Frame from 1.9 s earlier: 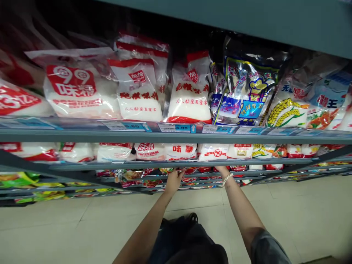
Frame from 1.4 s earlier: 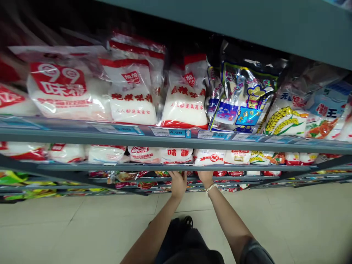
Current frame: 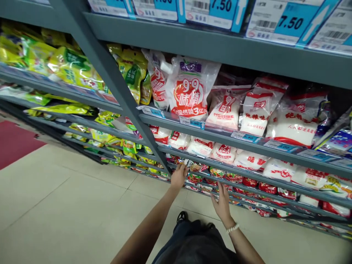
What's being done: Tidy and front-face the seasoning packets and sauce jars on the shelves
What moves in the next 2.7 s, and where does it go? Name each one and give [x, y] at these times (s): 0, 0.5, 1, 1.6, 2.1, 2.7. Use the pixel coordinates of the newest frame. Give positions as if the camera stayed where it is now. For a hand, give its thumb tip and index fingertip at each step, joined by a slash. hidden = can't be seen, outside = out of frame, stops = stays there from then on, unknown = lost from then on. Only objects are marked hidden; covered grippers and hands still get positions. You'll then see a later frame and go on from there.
orange seasoning packet: [194, 167] [183, 172] [186, 188] [187, 175] hidden hidden
left hand: [187, 169]/[185, 167] [172, 179]/[172, 183] [175, 193]/[177, 184] [186, 177]/[186, 174] [202, 161]/[202, 158] [199, 171]/[197, 164]
right hand: [212, 193]/[218, 181] [190, 171]/[187, 172] [184, 186]/[191, 181] [200, 190]/[203, 191] [207, 204]/[209, 203] [204, 200]/[206, 200]

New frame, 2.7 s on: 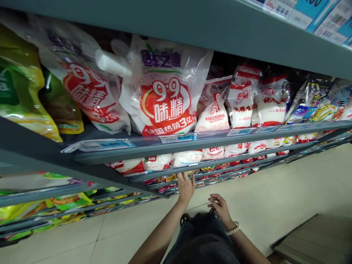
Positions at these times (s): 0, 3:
right hand: [211, 199]/[210, 197] [114, 166]/[140, 151]

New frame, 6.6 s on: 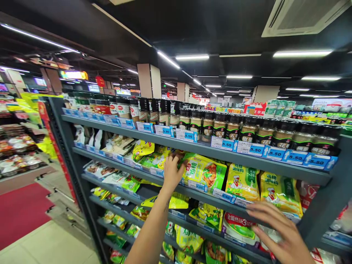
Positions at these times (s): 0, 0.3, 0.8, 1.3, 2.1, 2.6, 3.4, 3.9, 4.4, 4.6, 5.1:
green and yellow spouted bouillon pouch: [202, 172] [200, 173] [284, 205] [211, 170] [209, 169] [211, 173] [213, 171] [203, 171] stops
yellow seasoning packet with chef cartoon: hidden hidden [204, 172] [196, 169] [180, 163] [180, 163] [184, 164] [170, 159] [175, 162] stops
yellow bouillon bag with blue lettering: [143, 150] [143, 150] [143, 150] [143, 150] [143, 150] [143, 150] [143, 150] [160, 151] [155, 154] [151, 154] [136, 151]
left hand: [185, 162]/[183, 160] [178, 172]/[183, 169] [199, 163]/[195, 155] unknown
right hand: [254, 229]/[247, 215] [211, 176]/[210, 167] [262, 207]/[286, 211] [219, 177]/[220, 173] [204, 179]/[213, 168] [205, 180]/[212, 171] [204, 182]/[212, 172] [162, 164]/[176, 158] [148, 159]/[165, 157] [131, 162]/[144, 154] [143, 197]/[141, 182]

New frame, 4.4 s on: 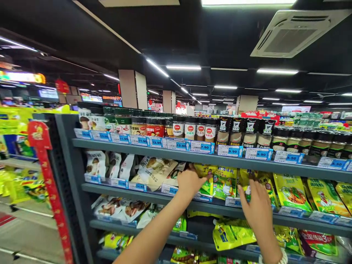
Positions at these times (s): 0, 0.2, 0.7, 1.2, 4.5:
flat yellow seasoning bag: [232, 236] [232, 236] [232, 236] [232, 236] [249, 219]
left hand: [208, 175]/[192, 172] [204, 181]/[190, 180] [206, 197]/[201, 180] [218, 242]/[225, 234] [245, 212]/[239, 212]
right hand: [238, 188]/[245, 181] [210, 194]/[214, 180] [275, 240]/[269, 222] outside [257, 207]/[251, 207]

